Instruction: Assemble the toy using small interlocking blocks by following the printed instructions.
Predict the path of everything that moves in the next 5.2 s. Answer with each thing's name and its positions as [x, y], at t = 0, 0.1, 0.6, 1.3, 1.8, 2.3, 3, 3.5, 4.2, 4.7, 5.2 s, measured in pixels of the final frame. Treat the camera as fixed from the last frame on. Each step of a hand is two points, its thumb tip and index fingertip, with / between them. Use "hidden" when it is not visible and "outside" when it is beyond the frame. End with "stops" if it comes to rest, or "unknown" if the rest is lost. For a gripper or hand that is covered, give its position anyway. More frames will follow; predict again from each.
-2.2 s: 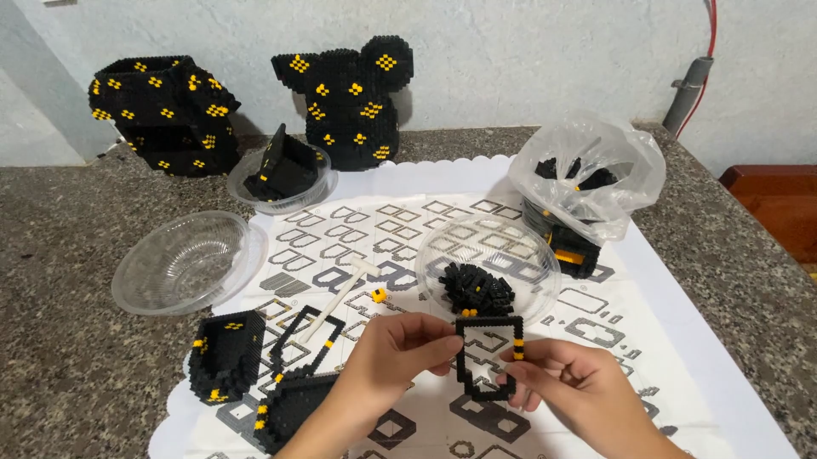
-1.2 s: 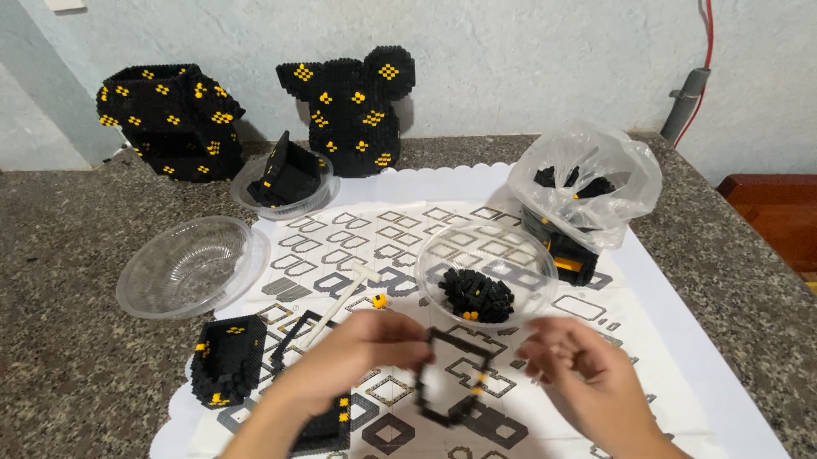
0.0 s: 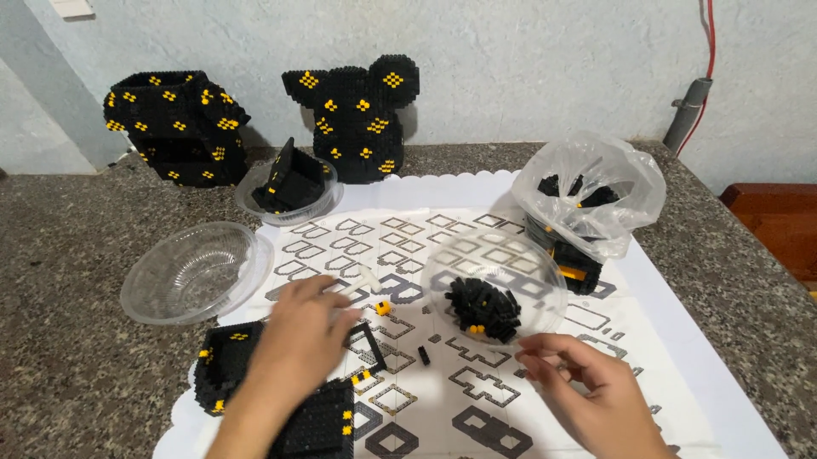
clear plastic bowl of small loose blocks: [494, 287] [497, 287] [499, 290] [493, 323] [494, 326] [498, 328] [502, 325] [503, 323] [491, 324] [497, 337] [508, 339]
small black brick: [424, 356] [424, 356] [425, 360] [406, 304] [412, 321] [419, 323] [425, 328] [426, 333] [412, 329] [419, 337] [430, 344]
left hand: [360, 312]/[352, 303] [400, 337]/[402, 318] [420, 358]/[430, 363] [414, 309]/[414, 312] [420, 326]/[419, 321] [424, 330]/[422, 318] [429, 336]/[430, 328] [431, 339]/[432, 333] [419, 338]/[418, 337] [427, 345]/[424, 345] [439, 349]/[436, 353]
right hand: [532, 362]/[520, 351] [532, 364]/[518, 352] [538, 362]/[530, 357] [535, 364]/[531, 400] [543, 357]/[531, 367] [528, 372]/[516, 336] [520, 370]/[523, 362] [525, 359]/[533, 346] [573, 319]/[568, 307] [561, 347]/[542, 321] [530, 368]/[523, 354]

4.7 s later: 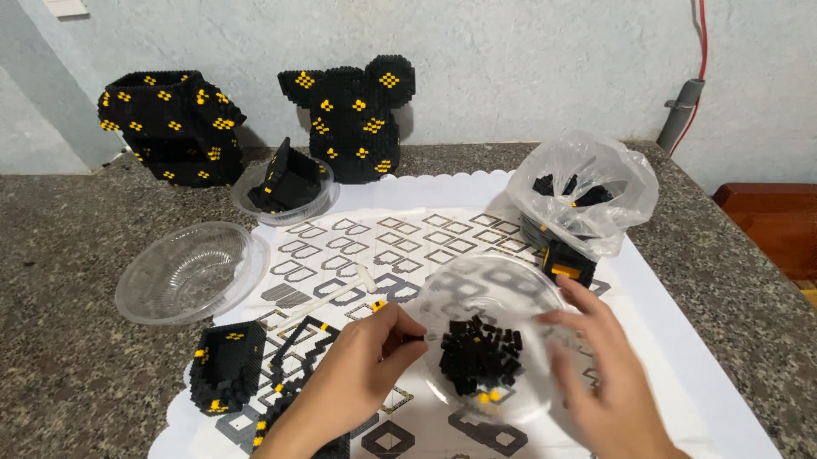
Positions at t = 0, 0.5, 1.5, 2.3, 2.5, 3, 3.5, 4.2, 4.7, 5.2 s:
clear plastic bowl of small loose blocks: [492, 338] [502, 339] [488, 293] [493, 273] stops
small black brick: [414, 338] [424, 344] [412, 319] [454, 374] [464, 387] [458, 386] [459, 388] [465, 395] [471, 400] [473, 399]
small black brick: hidden [522, 357] [548, 339] [493, 398] [493, 398] [489, 400] [481, 396] stops
left hand: [421, 346]/[418, 346] [433, 350]/[430, 354] [425, 327]/[425, 321] [459, 385]/[472, 376] [456, 392]/[477, 370] [453, 391]/[463, 375] [455, 388]/[458, 383] [461, 396]/[461, 388] [465, 404]/[462, 398] [464, 402]/[462, 397]
right hand: [555, 347]/[536, 321] [525, 368]/[518, 354] [565, 335]/[540, 329] [497, 388]/[494, 396] [498, 388]/[494, 392] [498, 407]/[482, 391] [502, 411]/[475, 393] [489, 404]/[484, 394] [491, 403]/[489, 400] [493, 403]/[490, 401]

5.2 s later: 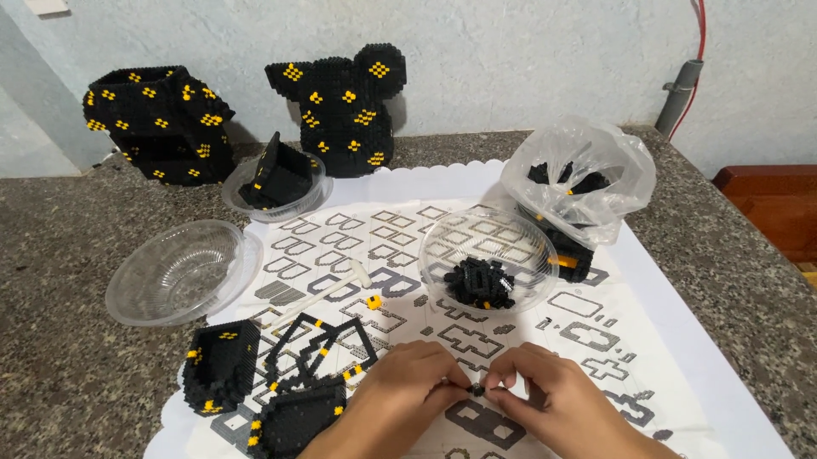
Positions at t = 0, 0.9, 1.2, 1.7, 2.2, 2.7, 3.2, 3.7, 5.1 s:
small white plastic hammer: [323, 295] [323, 295] [323, 295] [336, 285] [380, 327] [444, 387] [443, 374] [446, 384] [448, 380]
small black brick: [471, 389] [472, 391] [473, 391] [467, 391] [466, 400] [464, 402] [468, 403] [465, 405] [465, 396]
left hand: [462, 392]/[460, 387] [463, 394]/[459, 391] [460, 390]/[461, 392] [326, 297]/[324, 277] [367, 328]/[391, 329] [441, 380]/[445, 392] stops

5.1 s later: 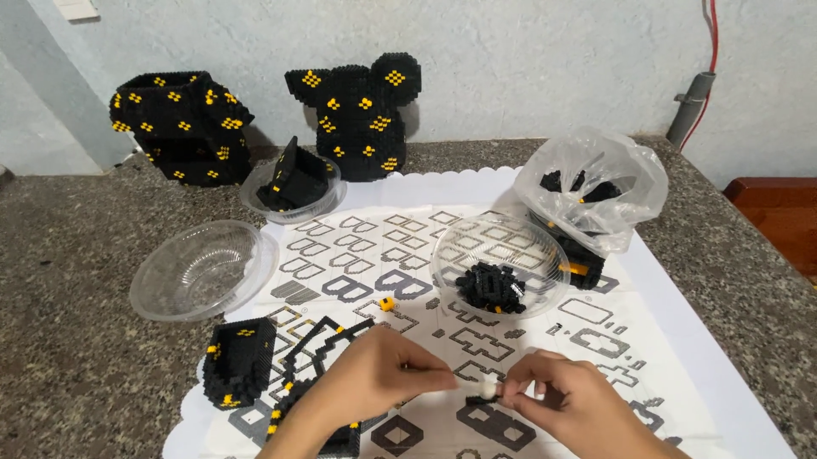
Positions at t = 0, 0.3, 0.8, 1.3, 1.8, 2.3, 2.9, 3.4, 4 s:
small white plastic hammer: [461, 382] [467, 381] [462, 393] [456, 392] [460, 386] [465, 389] [465, 386] [468, 390] [449, 329]
small black brick: [475, 400] [475, 400] [473, 405] hidden hidden hidden [474, 397] [473, 398] [490, 372]
small black brick: [493, 399] [491, 399] [493, 399] [494, 399] hidden hidden hidden hidden [500, 374]
left hand: [454, 380]/[452, 395] [462, 382]/[471, 384] [452, 389]/[453, 397] [450, 387]/[442, 397] [451, 381]/[431, 400] [461, 383]/[462, 391] [456, 384]/[455, 397] [461, 384]/[459, 397] [479, 363]/[483, 353]
right hand: [507, 393]/[502, 400] [509, 397]/[503, 396] [509, 395]/[501, 400] [512, 394]/[504, 398] [514, 394]/[505, 400] [514, 393]/[506, 405] [514, 397]/[504, 404] [512, 396]/[503, 402] [512, 384]/[519, 392]

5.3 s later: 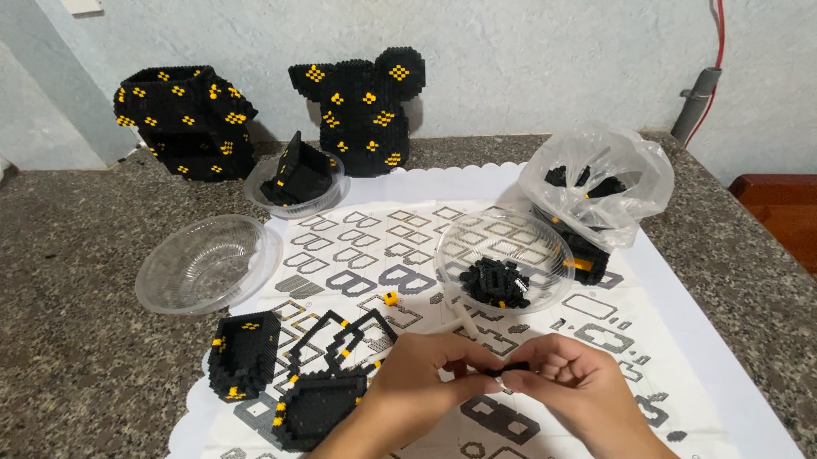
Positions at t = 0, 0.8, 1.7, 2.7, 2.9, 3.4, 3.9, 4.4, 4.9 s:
small black brick: [495, 372] [490, 355] [496, 369] [492, 362] [490, 360] [493, 362] [500, 368] [499, 371] [517, 351]
small black brick: [516, 367] [508, 354] [514, 364] [507, 361] [511, 358] [509, 361] [511, 367] [509, 368] [530, 349]
left hand: [495, 385]/[501, 362] [484, 366]/[486, 353] [498, 384]/[501, 356] [488, 364]/[490, 351] [489, 366]/[491, 351] [493, 369]/[495, 354] [495, 371]/[503, 354] [493, 368]/[500, 360] [494, 375]/[490, 333]
right hand: [506, 378]/[508, 364] [519, 370]/[511, 345] [517, 372]/[509, 346] [513, 367]/[500, 351] [529, 353]/[505, 346] [522, 366]/[507, 347] [517, 383]/[510, 363] [518, 379]/[508, 364] [543, 353]/[530, 338]

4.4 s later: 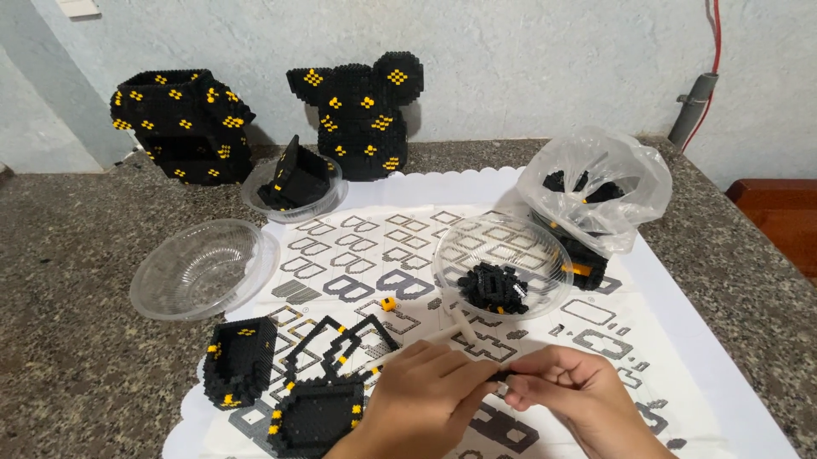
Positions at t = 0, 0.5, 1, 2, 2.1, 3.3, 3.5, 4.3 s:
clear plastic bowl of small loose blocks: [503, 268] [506, 269] [511, 277] [496, 300] [495, 296] [501, 287] [488, 298] [478, 302]
small black brick: [497, 377] [515, 357] [544, 322] [533, 326] [526, 334] [535, 321] [518, 339] [506, 352]
small black brick: [507, 375] [527, 355] [555, 326] [544, 330] [536, 336] [546, 325] [532, 344] [522, 357]
left hand: [490, 376]/[497, 367] [491, 382]/[487, 339] [495, 390]/[484, 345] [531, 395]/[508, 332] [531, 402]/[516, 342] [465, 337]/[463, 314] [458, 336]/[458, 330] [444, 340]/[460, 320]
right hand: [515, 385]/[506, 370] [541, 359]/[528, 344] [560, 333]/[548, 321] [545, 340]/[533, 327] [539, 348]/[528, 332] [549, 336]/[538, 321] [526, 353]/[517, 340] [518, 367]/[510, 350]

